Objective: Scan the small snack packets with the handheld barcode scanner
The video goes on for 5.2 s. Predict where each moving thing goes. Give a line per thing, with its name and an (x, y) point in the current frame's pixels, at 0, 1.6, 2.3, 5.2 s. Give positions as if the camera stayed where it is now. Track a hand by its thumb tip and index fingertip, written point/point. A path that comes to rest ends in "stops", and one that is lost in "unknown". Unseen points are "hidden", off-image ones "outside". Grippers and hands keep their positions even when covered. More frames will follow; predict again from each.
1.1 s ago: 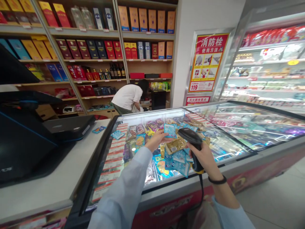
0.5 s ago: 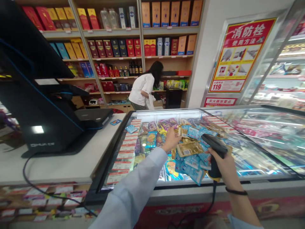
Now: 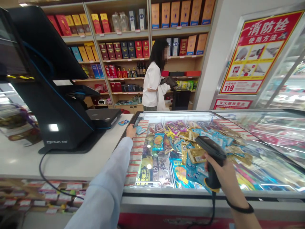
black handheld barcode scanner: (212, 155) (170, 144) (166, 145) (191, 154)
small blue snack packet: (139, 130) (150, 128) (145, 126) hidden
left hand: (136, 128)/(134, 125) (152, 131)/(145, 121) (150, 129)/(146, 124) (130, 126)/(131, 122)
right hand: (203, 154)/(203, 159) (167, 150)/(169, 154) (163, 149)/(165, 154) (184, 155)/(186, 163)

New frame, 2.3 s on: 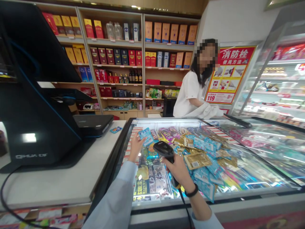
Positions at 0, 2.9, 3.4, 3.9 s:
black handheld barcode scanner: (165, 153) (190, 161) (189, 163) (189, 164)
small blue snack packet: (116, 130) (116, 130) (128, 130) (143, 130)
left hand: (147, 137)/(143, 132) (124, 134)/(124, 130) unknown
right hand: (163, 157)/(165, 163) (185, 163)/(186, 171) unknown

